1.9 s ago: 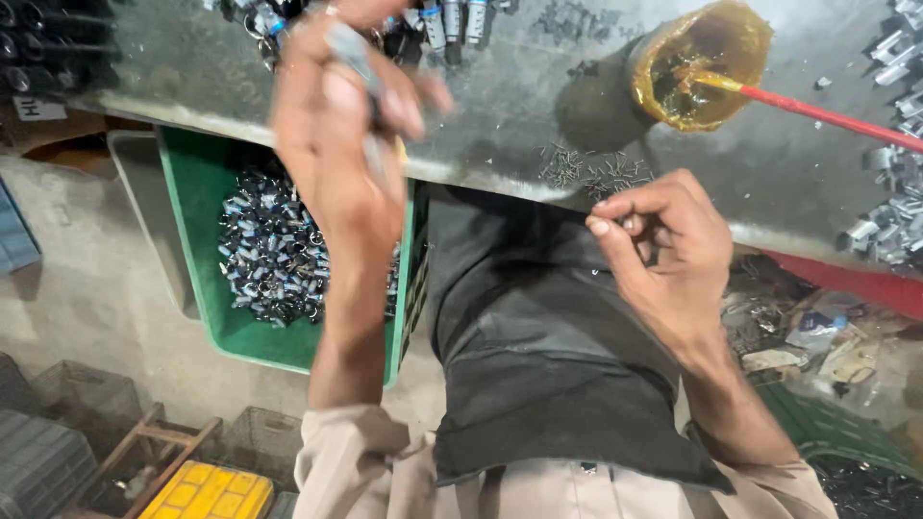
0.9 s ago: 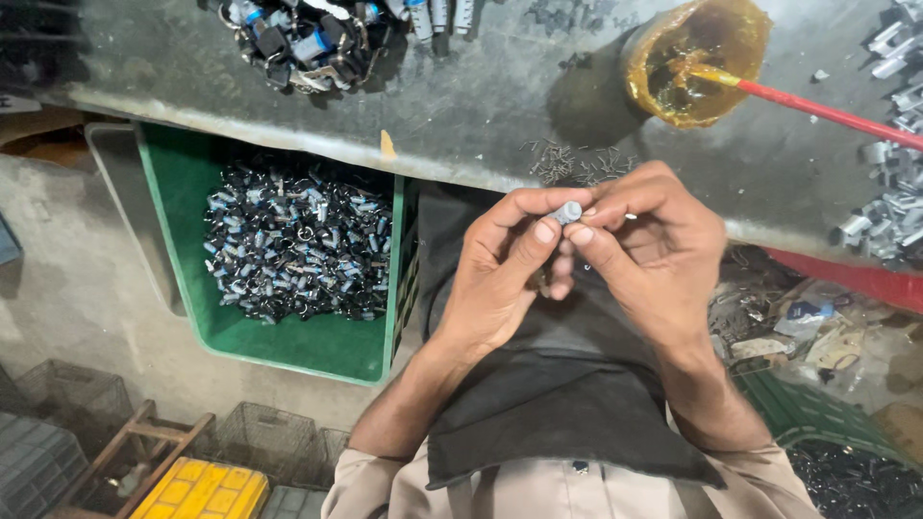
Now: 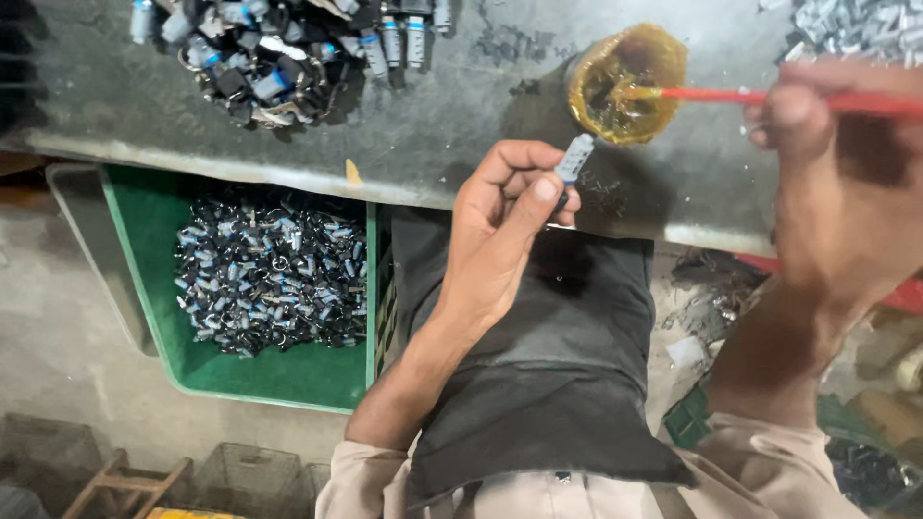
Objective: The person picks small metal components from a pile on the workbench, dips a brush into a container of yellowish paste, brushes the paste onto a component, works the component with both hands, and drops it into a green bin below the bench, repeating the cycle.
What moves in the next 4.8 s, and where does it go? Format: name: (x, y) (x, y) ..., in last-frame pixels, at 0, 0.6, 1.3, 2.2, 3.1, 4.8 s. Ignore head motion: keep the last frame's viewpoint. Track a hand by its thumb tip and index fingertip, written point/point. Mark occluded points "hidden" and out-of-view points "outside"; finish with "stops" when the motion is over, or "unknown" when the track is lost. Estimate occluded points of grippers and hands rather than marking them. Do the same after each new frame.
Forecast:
red-handled brush: (779, 98) (786, 115) (712, 148) stops
grey lock cylinder with key: (573, 161) (584, 135) hidden hidden hidden hidden
grey lock cylinder with key: (415, 40) (415, 40) (415, 40) (516, 215) (550, 241) hidden
left hand: (548, 180)/(557, 159) (547, 158)/(570, 144) (393, 158)/(370, 140) (506, 225)/(536, 186) (531, 243)/(558, 215) (475, 29)/(475, 14)
right hand: (813, 130)/(819, 108) (841, 124)/(833, 106) (484, 213)/(480, 167) (545, 222)/(565, 218) (584, 240)/(629, 186) (487, 221)/(488, 173)

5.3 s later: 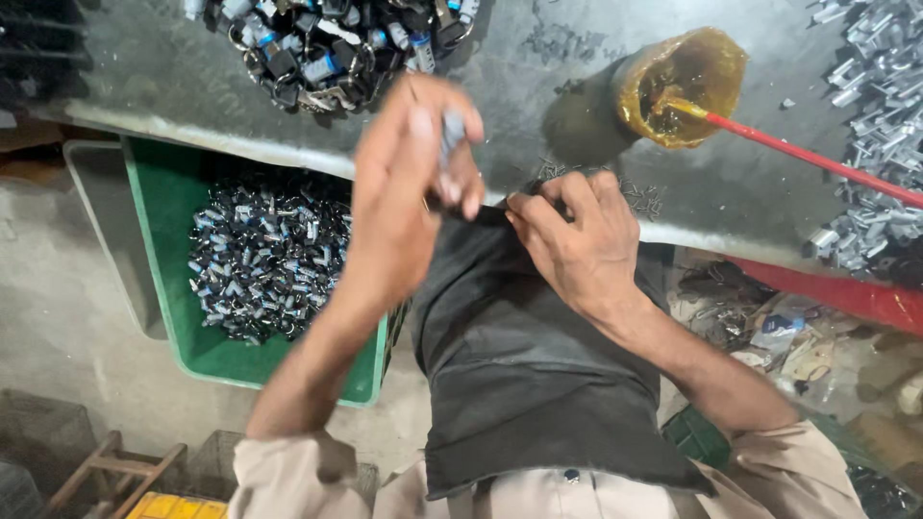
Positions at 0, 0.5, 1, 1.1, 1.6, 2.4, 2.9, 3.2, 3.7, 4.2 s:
red-handled brush: (805, 154) (805, 154) (805, 154) (805, 154) (835, 157) (857, 161) (815, 152) stops
grey lock cylinder with key: (450, 140) (525, 226) (543, 232) (546, 236) (606, 164) (635, 139) hidden hidden hidden hidden
grey lock cylinder with key: hidden hidden hidden hidden hidden hidden hidden hidden (497, 188) (561, 219)
left hand: (426, 118)/(464, 136) (520, 243)/(532, 209) (537, 252)/(544, 224) (538, 253)/(547, 225) (577, 175)/(595, 163) (596, 157)/(619, 146) (313, 255)/(310, 235) outside (478, 187)/(502, 190) (549, 236)/(562, 207)
right hand: (521, 216)/(517, 201) (556, 240)/(576, 229) (559, 240)/(580, 240) (555, 247)/(583, 236) (817, 175)/(833, 147) (869, 166)/(862, 159) (534, 224)/(533, 182) (519, 220)/(515, 176) (582, 214)/(593, 221) (577, 227)/(595, 224)

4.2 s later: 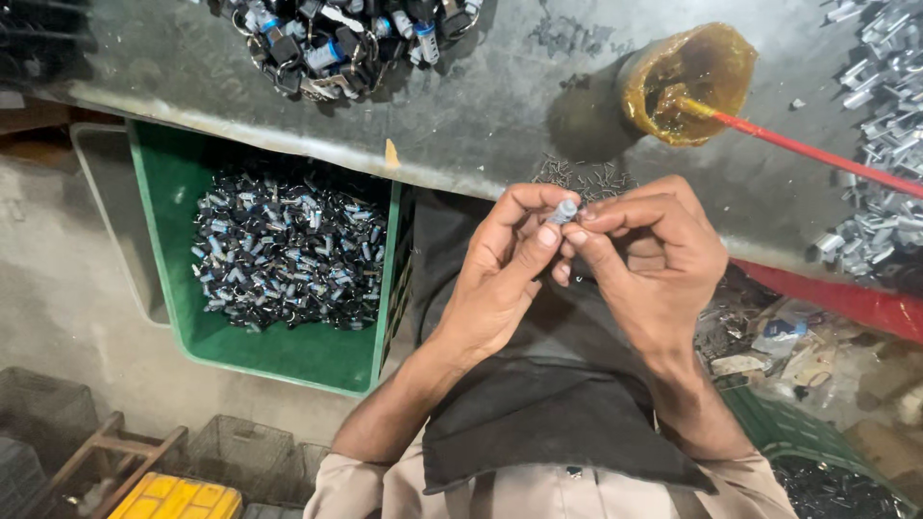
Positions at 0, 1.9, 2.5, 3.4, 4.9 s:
grey lock cylinder with key: (562, 215) (505, 257) hidden hidden hidden
grey lock cylinder with key: hidden hidden hidden (495, 182) (553, 215)
left hand: (550, 232)/(564, 203) (482, 254)/(505, 230) (464, 6)/outside (528, 188)/(521, 187) (539, 223)/(558, 201)
right hand: (578, 224)/(597, 221) (636, 225)/(639, 195) (520, 215)/(511, 175) (545, 197)/(555, 182) (566, 231)/(585, 216)

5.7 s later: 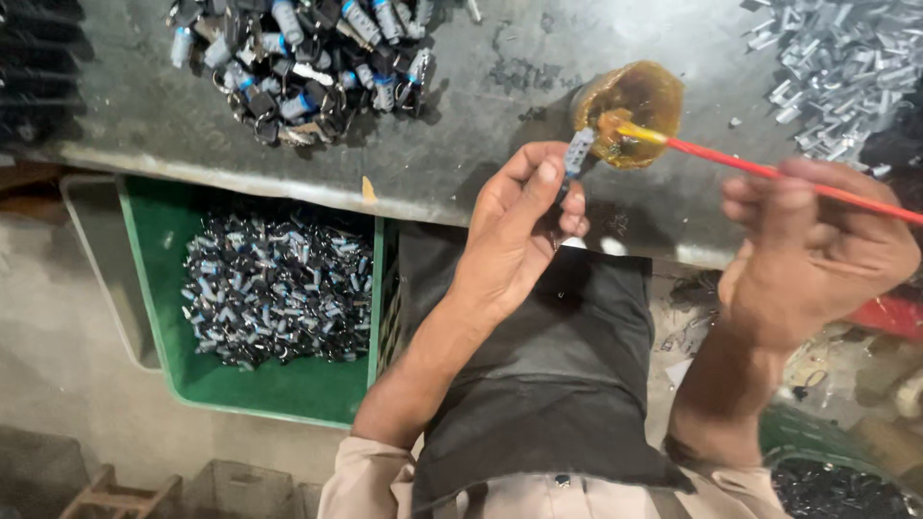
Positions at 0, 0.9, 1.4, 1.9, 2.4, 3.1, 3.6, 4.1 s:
red-handled brush: (772, 173) (739, 183) stops
grey lock cylinder with key: hidden hidden hidden (491, 244) (510, 242) (521, 253) (530, 251) (544, 270)
left hand: (549, 169)/(569, 160) (406, 86)/(399, 69) (452, 105)/(439, 84) (481, 238)/(505, 247) (505, 256)/(520, 226) (513, 265)/(534, 238) (523, 265)/(538, 234) (530, 274)/(562, 253)
right hand: (792, 181)/(788, 175) (484, 221)/(484, 177) (478, 235)/(477, 189) (534, 238)/(547, 226) (531, 252)/(546, 243) (547, 263)/(566, 256) (551, 260)/(569, 254) (546, 285)/(582, 257)

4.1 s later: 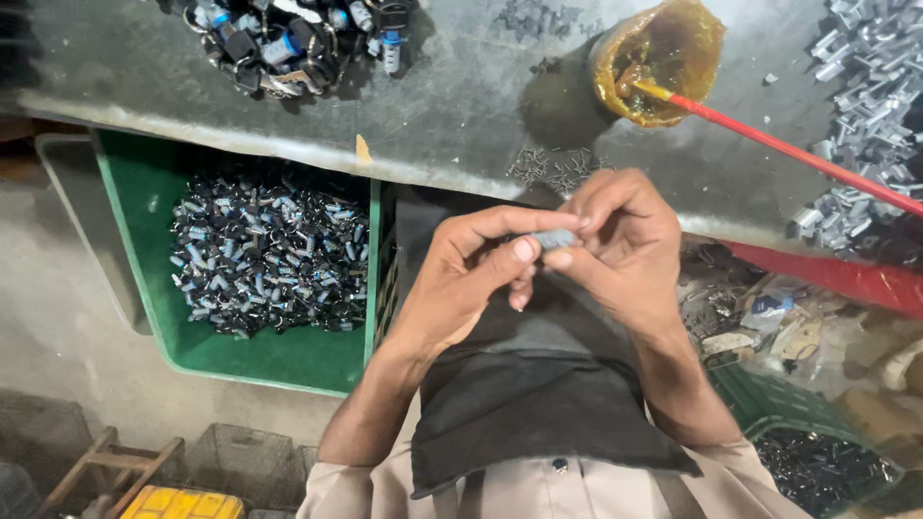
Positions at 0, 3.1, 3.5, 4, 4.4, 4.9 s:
red-handled brush: (786, 148) (786, 148) (786, 148) (786, 148) (798, 151) (813, 144)
grey lock cylinder with key: hidden outside (536, 209) (549, 230) (577, 159) (604, 130)
left hand: (537, 243)/(571, 221) outside (524, 224)/(540, 196) (537, 238)/(559, 217) (551, 180)/(564, 160) (570, 142)/(596, 132)
right hand: (552, 255)/(592, 225) (569, 222)/(576, 227) (560, 224)/(578, 217) (564, 245)/(589, 232) (769, 167)/(812, 138) (841, 149)/(835, 139)

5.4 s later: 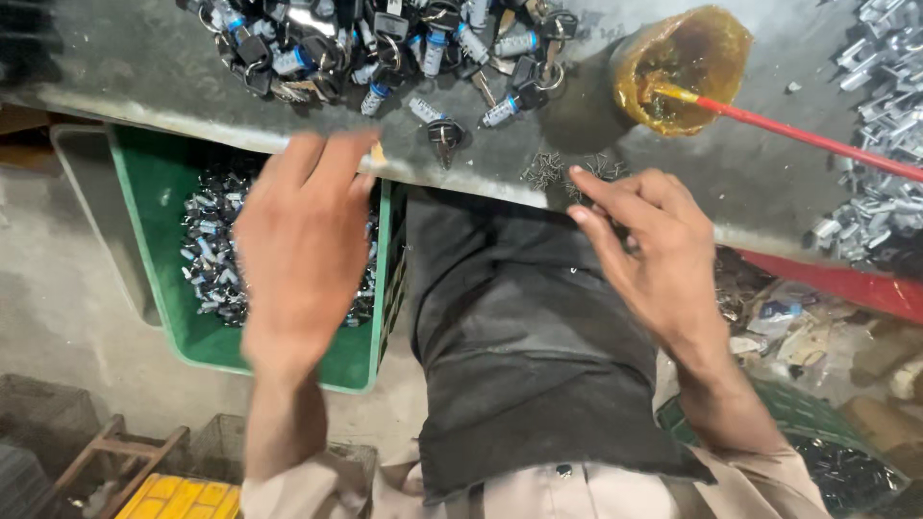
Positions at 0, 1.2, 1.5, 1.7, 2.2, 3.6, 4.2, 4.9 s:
red-handled brush: (793, 134) (793, 134) (793, 134) (793, 134) (818, 142) (796, 166) stops
grey lock cylinder with key: (428, 112) (511, 212) (546, 221) (549, 224) (609, 140) hidden hidden hidden
grey lock cylinder with key: (502, 111) (502, 111) (502, 111) (502, 111) hidden (491, 107) (523, 216) (539, 222)
left hand: (368, 186)/(370, 148) (502, 225)/(529, 190) (535, 238)/(551, 207) (537, 237)/(560, 213) (574, 163)/(591, 144) (494, 121)/(477, 96) (512, 229)/(530, 195) (526, 233)/(546, 210)
right hand: (583, 214)/(585, 175) (554, 221)/(564, 215) (562, 229)/(583, 221) (559, 234)/(587, 219) (818, 162)/(852, 140) (534, 194)/(567, 121) (552, 233)/(566, 219) (555, 234)/(576, 226)

